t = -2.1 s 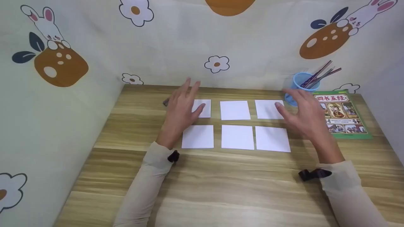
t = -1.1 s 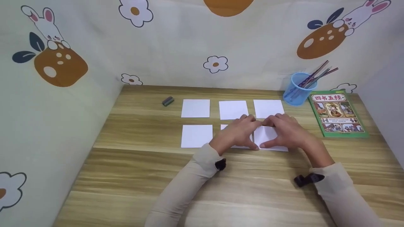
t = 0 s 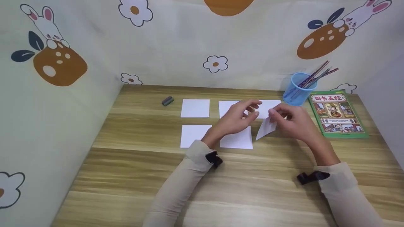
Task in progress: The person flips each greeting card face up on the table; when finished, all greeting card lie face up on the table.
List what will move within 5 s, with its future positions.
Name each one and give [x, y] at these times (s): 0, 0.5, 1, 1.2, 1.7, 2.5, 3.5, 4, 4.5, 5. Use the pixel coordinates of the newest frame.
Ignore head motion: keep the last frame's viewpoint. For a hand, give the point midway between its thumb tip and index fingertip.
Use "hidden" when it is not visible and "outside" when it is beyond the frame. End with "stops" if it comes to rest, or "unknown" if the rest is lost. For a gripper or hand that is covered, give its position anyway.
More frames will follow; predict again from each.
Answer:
white greeting card with red calligraphy: [266, 127] [265, 122] [273, 131] [275, 136] stops
sunflower greeting card: [236, 137] [236, 137] [236, 137] [236, 137] [236, 137] [236, 137] [236, 136] [237, 134] [239, 129] [237, 125]
left hand: [258, 110] [253, 113] [258, 129] [258, 134] [259, 140] [228, 127] [227, 134] [229, 129] [234, 115] [232, 116]
right hand: [267, 116] [266, 117] [270, 124] [271, 128] [270, 129] [242, 133] [239, 134] [241, 130] [238, 122] [238, 121]

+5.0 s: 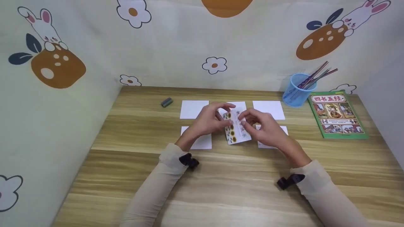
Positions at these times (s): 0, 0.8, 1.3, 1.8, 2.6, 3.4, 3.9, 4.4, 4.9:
sunflower greeting card: [237, 127] [238, 130] [236, 135] stops
left hand: [231, 117] [227, 126] [224, 133] [225, 135] [207, 135] [199, 140] [195, 141] [198, 127] [200, 112]
right hand: [237, 123] [240, 125] [239, 131] [237, 132] [216, 141] [200, 140] [199, 143] [199, 126] [204, 119]

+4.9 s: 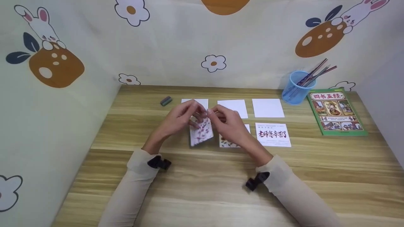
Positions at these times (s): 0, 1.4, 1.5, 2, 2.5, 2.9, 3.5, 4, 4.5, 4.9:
plum blossom greeting card: [201, 131] [195, 136] stops
white greeting card with red calligraphy: [268, 108] [268, 108] [268, 108] [268, 108] [268, 108] [268, 108] [268, 108] [268, 108] [279, 102] [279, 102]
left hand: [200, 111] [185, 129] [185, 129] [191, 129] [211, 129] [234, 120] [257, 113] [260, 110] [263, 107] [264, 111]
right hand: [204, 117] [202, 143] [203, 143] [202, 140] [228, 124] [265, 113] [274, 116] [274, 116] [279, 109] [284, 103]

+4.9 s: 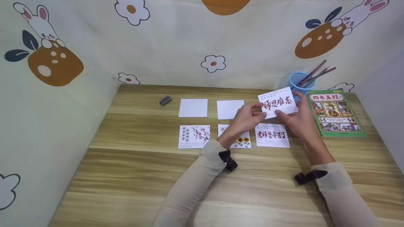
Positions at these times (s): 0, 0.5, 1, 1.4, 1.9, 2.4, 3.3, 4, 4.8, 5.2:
white greeting card with red calligraphy: [278, 103] [272, 109] stops
left hand: [263, 111] [260, 112] [262, 114] [264, 115] [261, 112] [236, 109] [220, 111] [221, 111] [220, 109] [215, 103]
right hand: [283, 104] [276, 116] [274, 116] [273, 118] [273, 117] [255, 115] [232, 118] stops

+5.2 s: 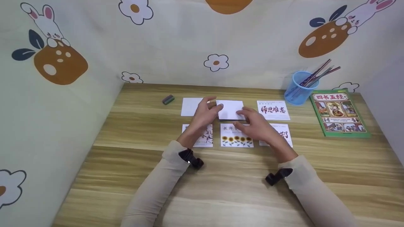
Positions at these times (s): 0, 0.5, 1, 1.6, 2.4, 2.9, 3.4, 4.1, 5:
pink carnation greeting card: [230, 110] [239, 103] [238, 103] [235, 106] [233, 108] stops
left hand: [217, 102] [229, 100] [228, 104] [224, 105] [223, 105] [205, 108] [187, 106] [186, 108] [188, 96]
right hand: [233, 120] [237, 107] [243, 103] [237, 116] [235, 118] [218, 118] [197, 124] [198, 128] [201, 115]

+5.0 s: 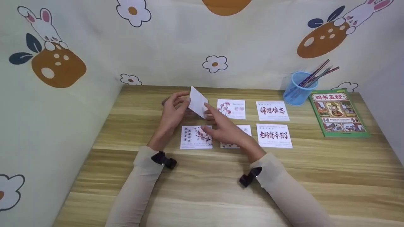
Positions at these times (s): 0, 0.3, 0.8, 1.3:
white greeting card with red calligraphy: [198, 103] [205, 104] [202, 107] [202, 110]
left hand: [187, 98] [199, 103] [194, 114] [193, 119]
right hand: [200, 117] [200, 111] [204, 118] [208, 119]

